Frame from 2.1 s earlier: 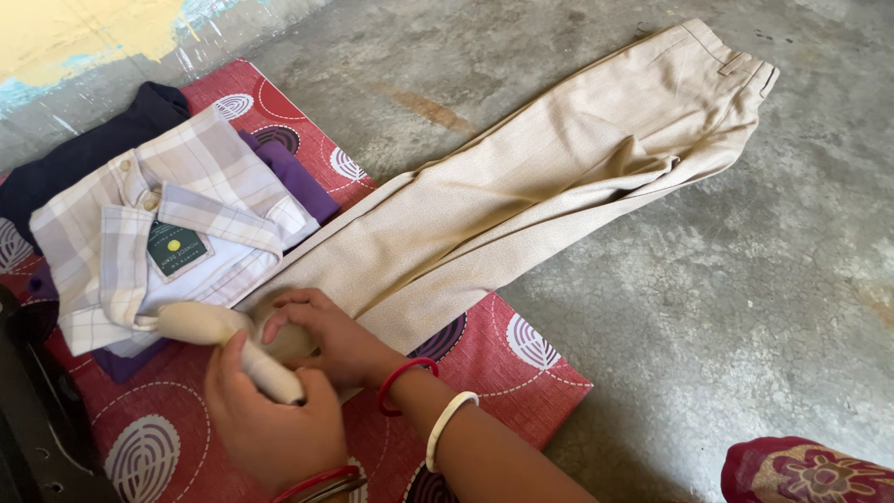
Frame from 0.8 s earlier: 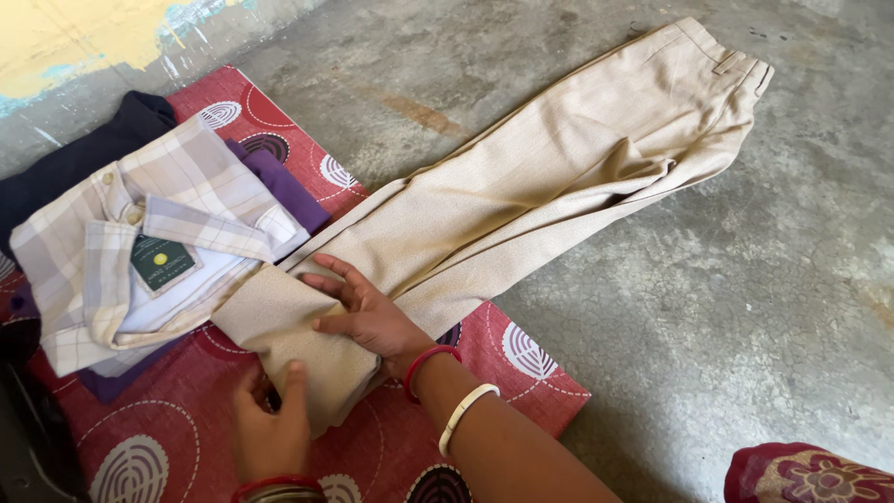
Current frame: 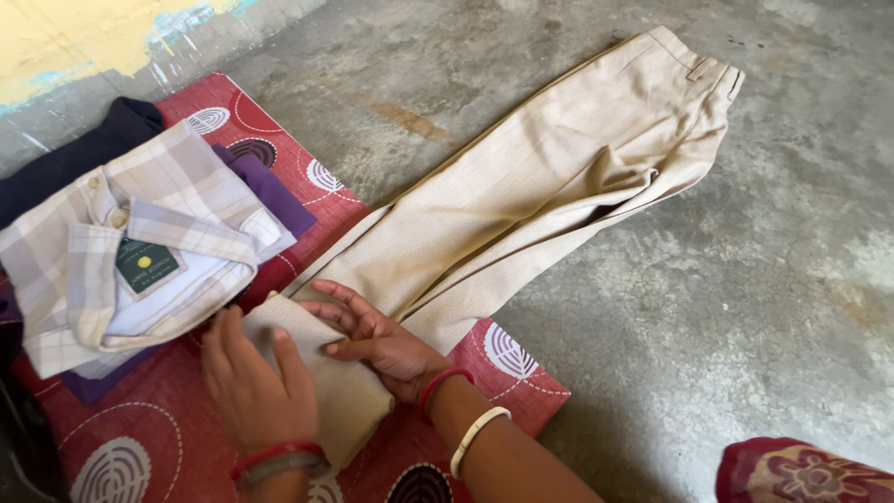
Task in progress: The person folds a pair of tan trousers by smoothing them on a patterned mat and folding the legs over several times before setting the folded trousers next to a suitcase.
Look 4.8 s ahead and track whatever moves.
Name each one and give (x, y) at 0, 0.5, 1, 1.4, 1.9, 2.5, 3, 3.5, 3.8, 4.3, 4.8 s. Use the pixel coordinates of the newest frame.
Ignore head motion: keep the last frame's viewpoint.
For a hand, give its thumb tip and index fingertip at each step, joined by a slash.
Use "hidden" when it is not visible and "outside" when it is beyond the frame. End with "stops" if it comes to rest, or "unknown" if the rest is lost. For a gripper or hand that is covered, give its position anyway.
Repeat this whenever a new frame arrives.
left hand: (283, 327)/(230, 303) (213, 284)/(205, 325) (248, 329)/(247, 323) (240, 298)/(235, 282) (348, 421)/(297, 350) (330, 415)/(322, 346) (373, 403)/(343, 347) (373, 402)/(364, 355) (312, 381)/(328, 347) (327, 319)/(305, 275) (342, 309)/(301, 278)
right hand: (329, 358)/(309, 286) (325, 350)/(310, 283) (321, 351)/(305, 285) (317, 349)/(304, 284) (319, 344)/(308, 282) (325, 334)/(316, 283) (318, 335)/(307, 287) (345, 344)/(321, 319) (340, 357)/(316, 318) (343, 359)/(334, 304) (374, 315)/(359, 276)

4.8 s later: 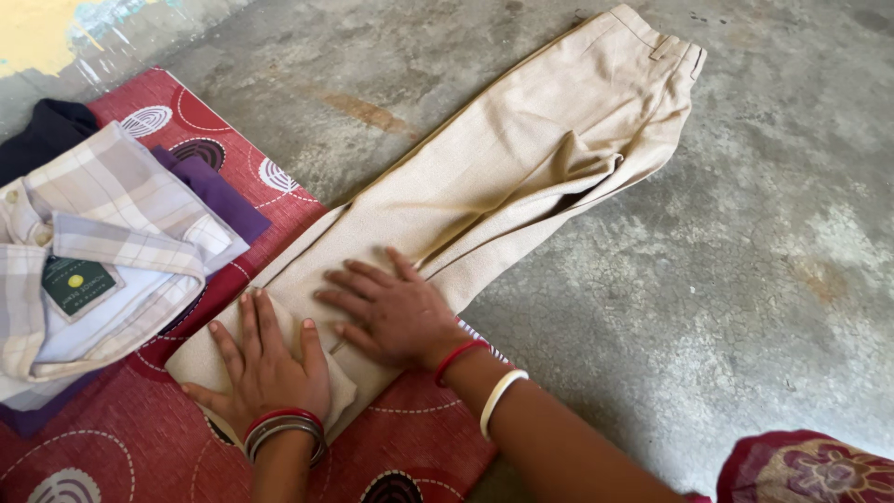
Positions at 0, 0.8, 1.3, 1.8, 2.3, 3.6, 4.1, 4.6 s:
tan trousers: (440, 217) (439, 224) (439, 216) (476, 197) (484, 193) (484, 200) (440, 233) (403, 269)
left hand: (305, 325)/(259, 293) (263, 392)/(192, 409) (300, 381)/(197, 359) (292, 320)/(246, 298) (347, 309)/(300, 261) (363, 310)/(305, 288) (303, 346)/(222, 296) (229, 382)/(198, 345)
right hand: (338, 329)/(321, 289) (289, 364)/(268, 326) (324, 339)/(297, 303) (339, 342)/(327, 302) (385, 253)/(373, 230) (396, 280)/(375, 256) (336, 315)/(319, 281) (275, 405)/(255, 366)

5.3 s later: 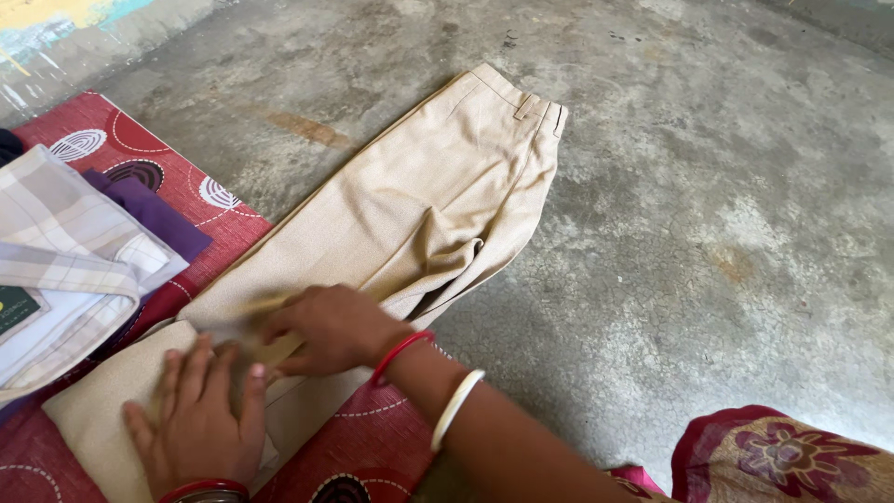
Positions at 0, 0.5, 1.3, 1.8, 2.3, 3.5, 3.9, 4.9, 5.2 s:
tan trousers: (342, 263) (349, 258) (366, 242) (393, 224) (400, 213) (384, 213) (361, 227) (332, 269) (333, 275)
left hand: (256, 370)/(224, 339) (316, 374)/(271, 333) (420, 329)/(379, 281) (445, 281)/(452, 231) (447, 241)/(435, 219) (372, 303)/(367, 266) (367, 303)/(346, 259) (214, 340)/(223, 315) (169, 431)/(84, 459)
right hand: (280, 369)/(275, 342) (342, 355)/(339, 343) (398, 293)/(398, 285) (474, 267)/(467, 229) (488, 200)/(466, 200) (401, 234)/(407, 200) (370, 251)/(380, 210) (254, 357)/(229, 316) (231, 397)/(212, 340)

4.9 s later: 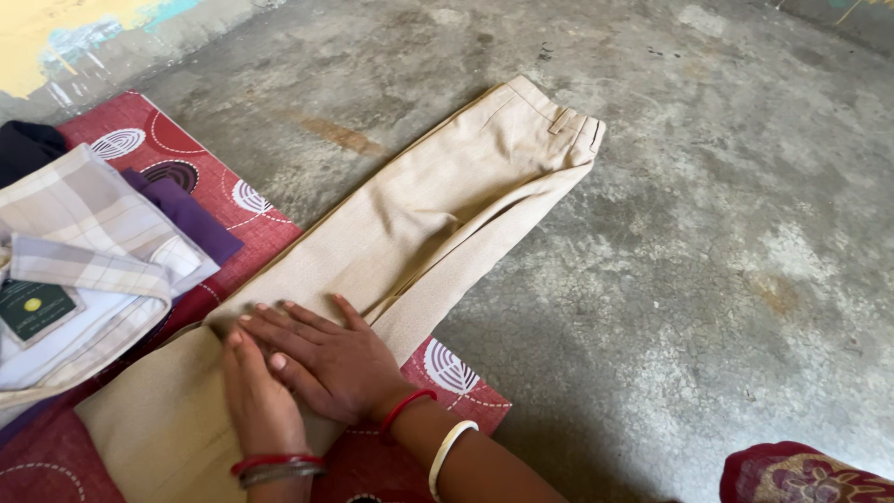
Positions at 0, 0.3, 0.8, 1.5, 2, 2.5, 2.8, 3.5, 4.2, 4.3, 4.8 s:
tan trousers: (356, 272) (355, 277) (341, 292) (375, 263) (405, 233) (417, 230) (411, 228) (409, 239) (258, 346) (241, 370) (238, 379)
left hand: (235, 339)/(243, 313) (182, 427)/(98, 451) (206, 452)/(109, 415) (265, 378)/(130, 340) (341, 313)/(248, 262) (335, 311)/(323, 260) (352, 313)/(288, 290) (313, 345)/(240, 334) (148, 464)/(37, 425) outside (104, 458)/(33, 438)
right hand: (274, 360)/(251, 316) (248, 399)/(232, 339) (236, 400)/(229, 327) (274, 379)/(247, 348) (345, 265)/(313, 255) (374, 251)/(350, 234) (341, 281)/(334, 230) (345, 302)/(332, 271) (148, 466)/(148, 398) outside/(99, 467) outside/(94, 476)

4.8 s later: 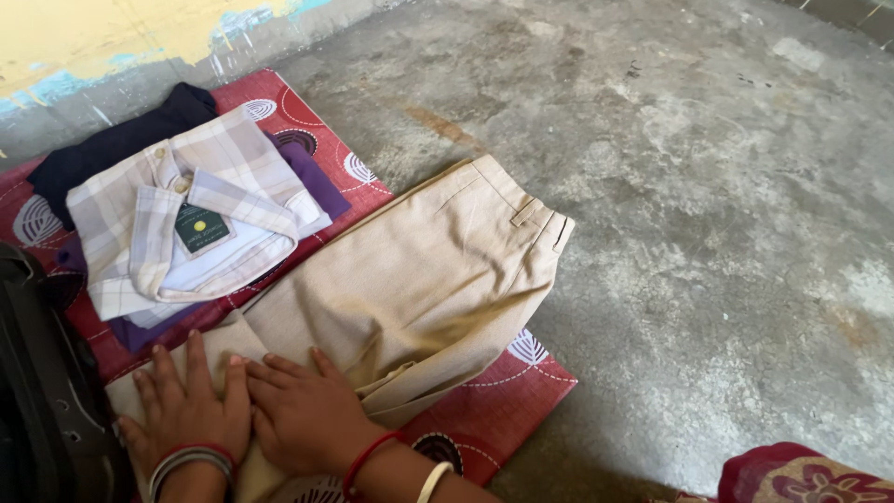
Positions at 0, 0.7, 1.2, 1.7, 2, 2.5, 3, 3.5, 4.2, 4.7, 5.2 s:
tan trousers: (342, 314) (347, 305) (364, 308) (375, 303) (370, 301) (363, 299) (362, 296) (354, 308) (344, 307) (345, 306) (340, 312)
left hand: (238, 356)/(187, 332) (352, 342)/(315, 318) (446, 378)/(431, 346) (441, 330)/(424, 327) (440, 334)/(423, 333) (415, 314)/(395, 337) (383, 314)/(379, 320) (353, 343)/(314, 306) (342, 347)/(315, 311) (256, 347)/(263, 313) (178, 458)/(162, 457)
right hand: (254, 412)/(238, 364) (353, 343)/(337, 310) (399, 304)/(390, 285) (475, 335)/(458, 306) (464, 304)/(455, 301) (448, 294)/(440, 292) (393, 301)/(392, 290) (394, 312)/(381, 289) (319, 347)/(295, 312) (290, 369)/(281, 322) (272, 413)/(268, 363)

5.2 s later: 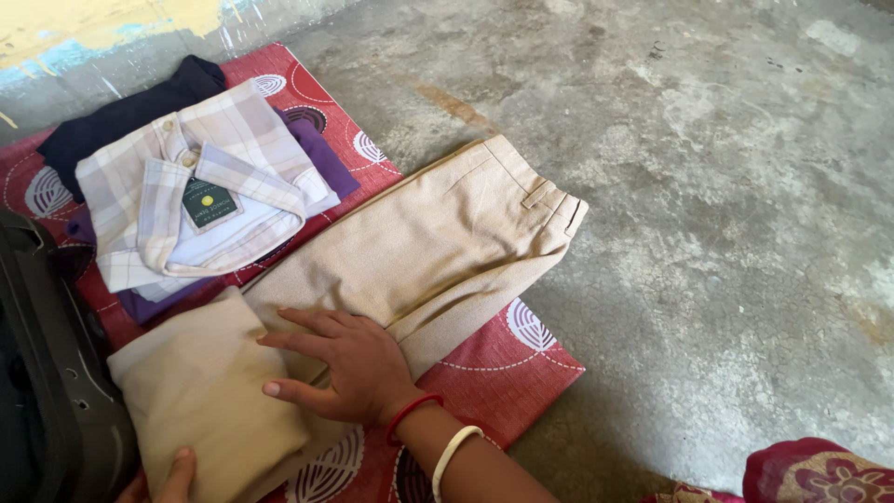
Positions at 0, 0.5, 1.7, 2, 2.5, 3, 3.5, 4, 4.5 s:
tan trousers: (342, 293) (350, 286) (410, 250) (412, 247) (413, 254) (410, 251) (416, 247) (423, 244) (432, 241)
left hand: (180, 432)/(166, 431) (249, 392)/(212, 377) (385, 330)/(380, 260) (416, 309)/(382, 263) (375, 281)/(341, 243) (374, 267)/(333, 239) (398, 268)/(376, 237) (434, 271)/(405, 235) (476, 272)/(456, 228)
right hand: (270, 393)/(268, 342) (287, 358)/(275, 338) (404, 234)/(374, 250) (387, 245)/(389, 240) (362, 255)/(369, 215) (377, 273)/(376, 239) (403, 265)/(396, 244) (438, 249)/(430, 236) (477, 231)/(476, 217)

